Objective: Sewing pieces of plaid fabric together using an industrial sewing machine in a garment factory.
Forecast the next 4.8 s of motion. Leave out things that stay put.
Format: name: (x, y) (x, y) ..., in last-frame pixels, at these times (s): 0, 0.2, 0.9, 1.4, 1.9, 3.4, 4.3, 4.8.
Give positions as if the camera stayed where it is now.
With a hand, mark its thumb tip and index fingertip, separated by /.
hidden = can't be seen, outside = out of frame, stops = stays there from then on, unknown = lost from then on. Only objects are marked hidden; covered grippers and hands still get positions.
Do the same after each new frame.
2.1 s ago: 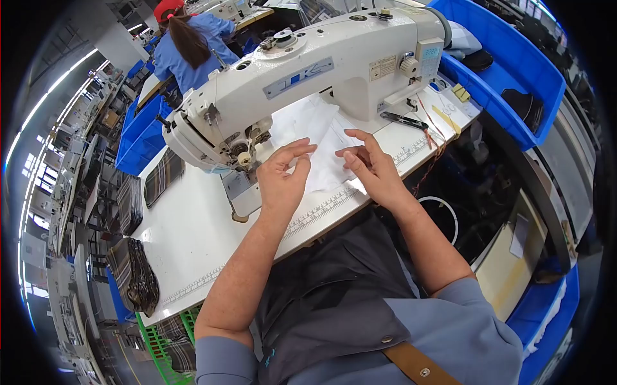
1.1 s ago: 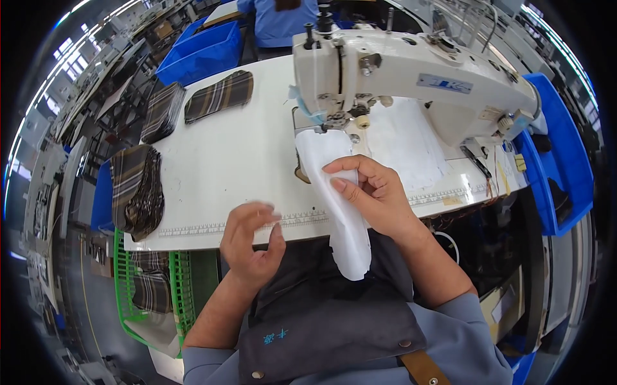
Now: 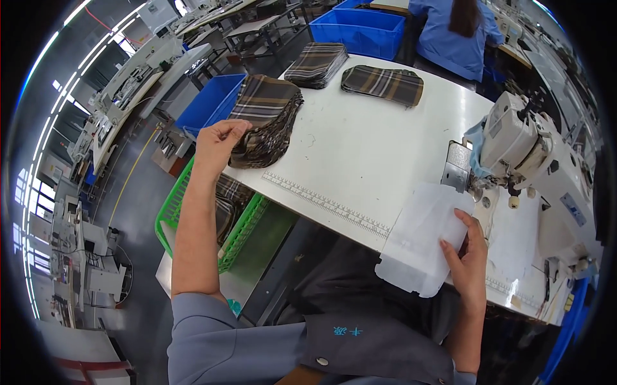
white lining piece: (424, 239) (426, 240) (427, 240) (428, 241) (427, 239) (395, 242) (439, 230) (448, 238)
brown plaid fabric piece: (262, 106) (262, 107) (261, 106) (262, 104) (263, 105) (435, 242) (426, 264) (434, 267)
left hand: (247, 131)/(244, 125) (260, 140)/(259, 134) (257, 136)/(256, 132) (261, 137)/(258, 128) (259, 137)/(257, 132) (420, 306)/(435, 298) (438, 243)/(431, 235) (433, 243)/(432, 238)
right hand: (446, 243)/(457, 212) (447, 245)/(459, 214) (448, 245)/(459, 215) (448, 245)/(458, 218) (448, 246)/(457, 217) (460, 233)/(448, 242) (427, 266)/(438, 268) (445, 259)/(446, 254)

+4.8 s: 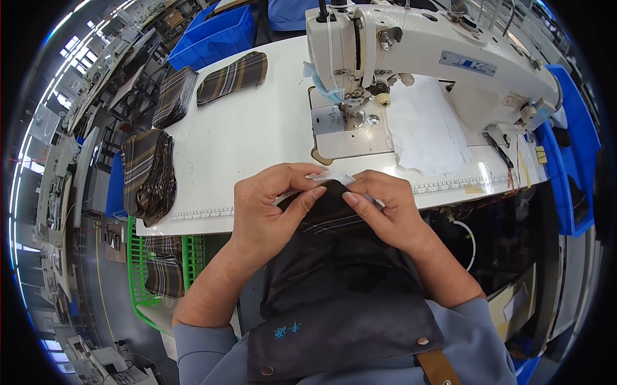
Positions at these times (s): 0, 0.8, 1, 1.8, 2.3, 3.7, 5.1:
white lining piece: (333, 177) hidden hidden hidden hidden (364, 223) hidden
brown plaid fabric piece: (330, 214) (332, 213) (332, 213) (331, 210) (328, 206) (320, 190) (320, 168)
left hand: (318, 192)/(313, 189) (322, 187)/(311, 189) (321, 187)/(311, 188) (325, 182)/(322, 177) (324, 168)/(322, 169) (335, 136)/(331, 134) (331, 112)/(324, 104)
right hand: (345, 199)/(345, 193) (351, 201)/(359, 200) (351, 200)/(360, 200) (349, 197)/(358, 197) (346, 188)/(356, 192) (359, 160)/(345, 152) (360, 144)/(348, 133)

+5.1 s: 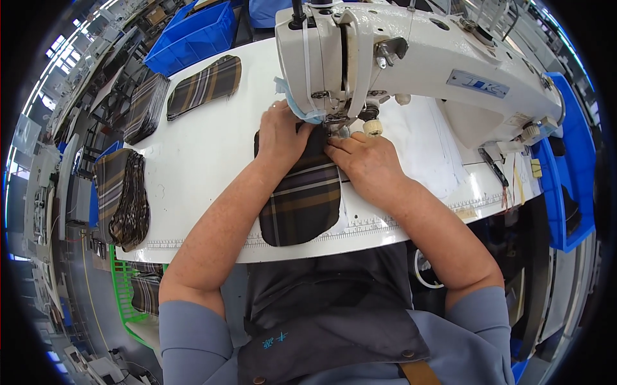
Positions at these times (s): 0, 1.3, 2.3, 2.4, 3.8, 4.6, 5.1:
brown plaid fabric piece: (300, 188) (300, 174) (298, 171) (298, 171) (290, 141) (286, 124) (276, 112)
left hand: (312, 123)/(305, 114) (326, 228)/(338, 220) (325, 226)/(330, 220) (324, 225)/(329, 219) (323, 180)/(332, 160) (302, 165)/(326, 160) (307, 144)/(323, 137)
right hand: (344, 162)/(332, 150) (352, 249)/(347, 231) (352, 227)/(352, 214) (350, 225)/(350, 214) (343, 193)/(348, 191) (344, 168)/(342, 162) (343, 156)/(339, 139)

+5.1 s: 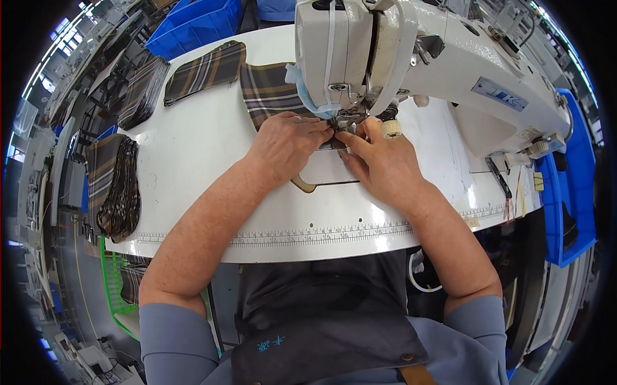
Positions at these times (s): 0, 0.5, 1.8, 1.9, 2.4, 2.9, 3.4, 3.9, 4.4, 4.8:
brown plaid fabric piece: (281, 104) (267, 146) (267, 116) (265, 118) (301, 182) (305, 175) (296, 137) (286, 105) (275, 108) (267, 151)
left hand: (311, 140)/(329, 133) (322, 157)/(322, 134) (321, 147)/(329, 141) (320, 146)/(329, 136) (335, 164)/(331, 136) (334, 210)/(324, 152) (324, 199)/(333, 182) (321, 151)/(328, 143) (323, 148)/(329, 139) (327, 156)/(331, 142)
right hand: (349, 155)/(346, 137) (349, 156)/(346, 138) (351, 158)/(344, 142) (351, 158)/(344, 142) (351, 160)/(344, 140) (340, 172)/(341, 142) (342, 171)/(342, 142) (345, 165)/(343, 144) stops

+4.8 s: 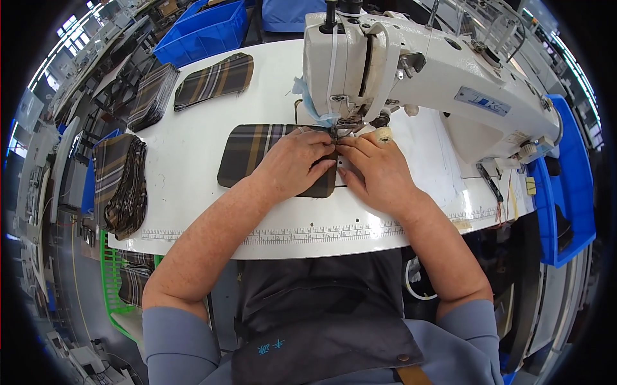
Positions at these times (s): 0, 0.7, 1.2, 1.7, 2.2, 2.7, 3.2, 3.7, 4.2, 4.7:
brown plaid fabric piece: (272, 157) (277, 141) (278, 168) (300, 178) (290, 200) (245, 223) (214, 75) (213, 81) stops
left hand: (327, 164)/(331, 151) (319, 178)/(331, 168) (324, 156)/(329, 143) (335, 162)/(324, 129) (326, 195)/(324, 149) (259, 255)/(277, 228) (199, 80)/(210, 67) (278, 167)/(273, 130) (364, 260)/(368, 200) (377, 249)/(389, 198)
right hand: (346, 170)/(342, 149) (349, 170)/(343, 154) (346, 170)/(341, 152) (348, 169)/(342, 151) (348, 174)/(339, 152) (346, 176)/(339, 159) (344, 176)/(338, 162) (341, 177)/(339, 168) (431, 147)/(440, 135) (417, 123)/(426, 107)

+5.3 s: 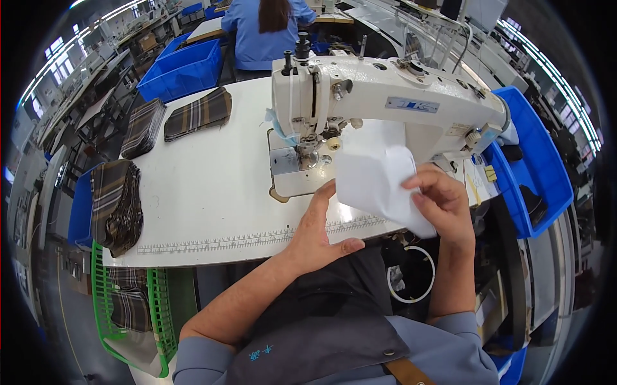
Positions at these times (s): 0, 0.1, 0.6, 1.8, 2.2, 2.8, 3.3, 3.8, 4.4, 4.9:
white lining piece: (383, 188) (383, 222) (277, 228) (279, 233) (278, 231) hidden hidden hidden (306, 205) (321, 218)
brown plaid fabric piece: (109, 197) (109, 197) (109, 197) (113, 190) (102, 186) (306, 210) (324, 243) (330, 245) (302, 239) (298, 239)
left hand: (363, 242)/(338, 183) (358, 254)/(343, 186) (208, 215)/(200, 197) (121, 219)/(118, 217) (103, 204)/(100, 204) (348, 272)/(342, 262) (331, 212)/(317, 191) (330, 216)/(320, 214) (292, 215)/(285, 212) (290, 217)/(279, 214)
right hand: (418, 201)/(406, 184) (417, 231)/(406, 216) (321, 212)/(312, 194) (322, 216)/(313, 196) (322, 213)/(313, 195) (328, 176)/(323, 182) (335, 200)/(333, 198) (340, 212)/(341, 208) (324, 230)/(326, 224) (321, 231)/(328, 230)

